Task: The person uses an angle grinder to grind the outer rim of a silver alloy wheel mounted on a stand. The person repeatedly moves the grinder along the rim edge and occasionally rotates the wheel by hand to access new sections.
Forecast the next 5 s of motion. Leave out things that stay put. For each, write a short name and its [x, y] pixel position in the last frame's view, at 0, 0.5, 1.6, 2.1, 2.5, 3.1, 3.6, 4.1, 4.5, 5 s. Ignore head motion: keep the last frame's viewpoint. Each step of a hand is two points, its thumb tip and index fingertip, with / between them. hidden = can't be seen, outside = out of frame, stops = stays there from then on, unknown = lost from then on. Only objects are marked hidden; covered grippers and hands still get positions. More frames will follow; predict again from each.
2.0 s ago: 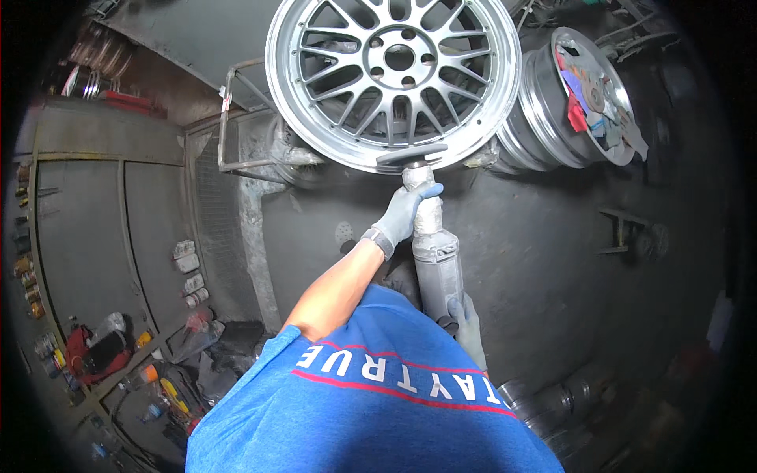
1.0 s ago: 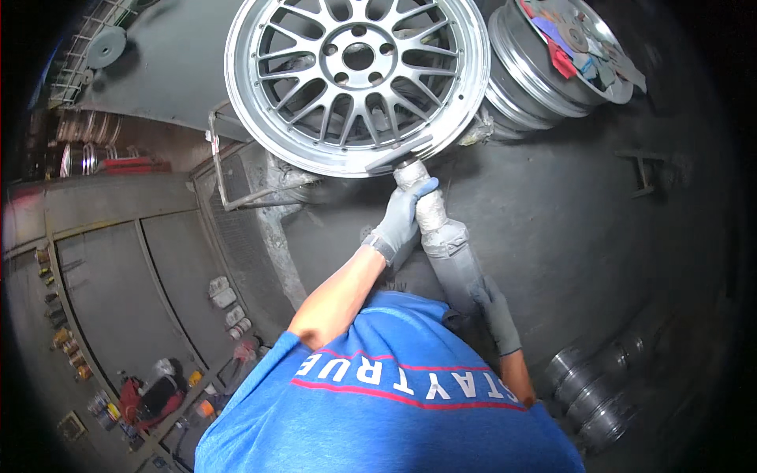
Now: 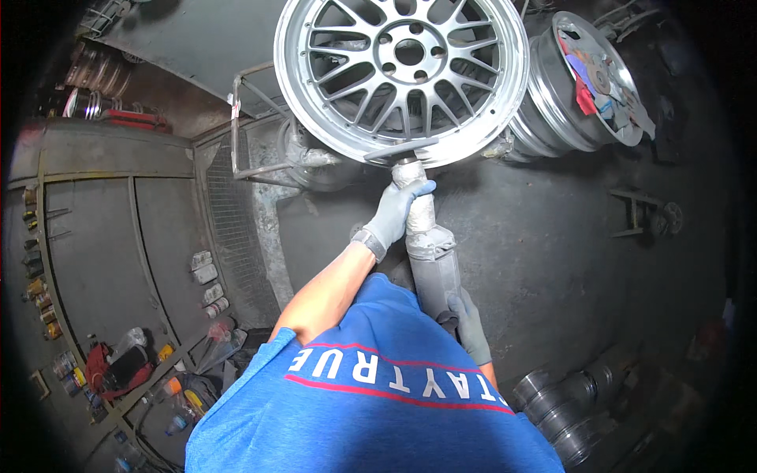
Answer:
large grey grinder with disc: [431, 242] [460, 244] [423, 234] [488, 238] [434, 230] [502, 227] [475, 227] [507, 216] [538, 197] [470, 232]
left hand: [430, 184]/[425, 182] [456, 184]/[449, 180] [411, 172]/[407, 172] [473, 181]/[469, 180] [411, 174]/[409, 173] [487, 174]/[481, 171] [453, 174]/[450, 175] [487, 162]/[484, 163] [513, 143]/[514, 142] [461, 174]/[456, 173]
right hand: [452, 297]/[449, 284] [484, 295]/[481, 282] [454, 285]/[449, 273] [515, 284]/[513, 270] [471, 272]/[469, 256] [530, 270]/[527, 256] [510, 268]/[506, 252] [540, 258]/[536, 245] [570, 242]/[571, 231] [500, 281]/[495, 271]

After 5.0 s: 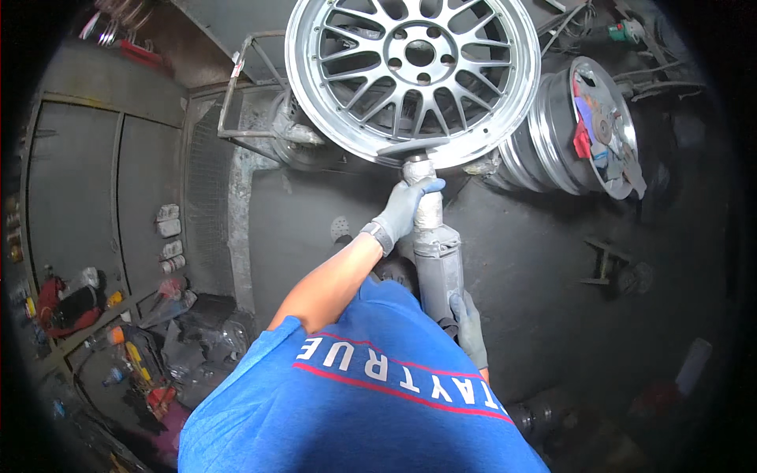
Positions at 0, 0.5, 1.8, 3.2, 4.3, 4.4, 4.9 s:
large grey grinder with disc: [435, 242] [445, 243] [464, 235] [519, 227] [504, 235] [498, 236] [429, 232]
left hand: [439, 184]/[435, 182] [447, 185]/[441, 182] [448, 180]/[445, 181] [505, 181]/[500, 177] [495, 182]/[487, 175] [491, 184]/[484, 178] [409, 176]/[404, 172]
right hand: [455, 297]/[452, 286] [465, 296]/[463, 284] [497, 277]/[495, 261] [543, 264]/[538, 246] [528, 271]/[518, 260] [524, 274]/[515, 263] [463, 272]/[458, 260]

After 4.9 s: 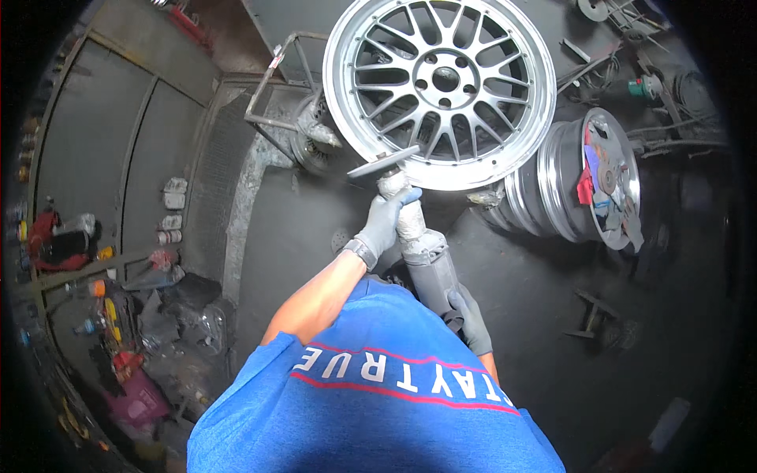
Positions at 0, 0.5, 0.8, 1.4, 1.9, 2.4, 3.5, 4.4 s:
large grey grinder with disc: [425, 250] [396, 247] [429, 271] [462, 229] [421, 195] [430, 88] [466, 77] [455, 76]
left hand: [416, 191]/[411, 187] [395, 187]/[391, 187] [435, 217]/[429, 214] [451, 165]/[452, 155] [398, 150]/[405, 143] [433, 35]/[431, 23] [488, 33]/[478, 30] [462, 22]/[456, 19]
right hand: [451, 294]/[448, 283] [418, 296]/[417, 284] [443, 320]/[442, 307] [480, 276]/[474, 253] [465, 244]/[467, 224] [420, 168]/[439, 154] [448, 137]/[457, 131] [448, 143]/[463, 137]

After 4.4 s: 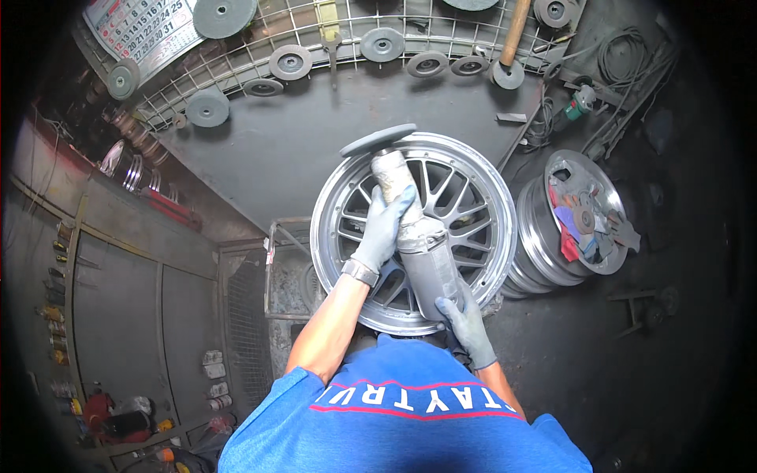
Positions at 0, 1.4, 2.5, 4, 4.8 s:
large grey grinder with disc: [422, 240] [416, 245] [423, 240] [344, 308] [299, 265]
left hand: [409, 191]/[402, 181] [389, 202]/[383, 190] [406, 193]/[394, 184] [279, 292]/[295, 279] [288, 226]/[293, 226]
right hand: [439, 300]/[449, 279] [443, 300]/[453, 273] [447, 297]/[450, 274] [424, 348]/[416, 293] [316, 344]/[326, 329]

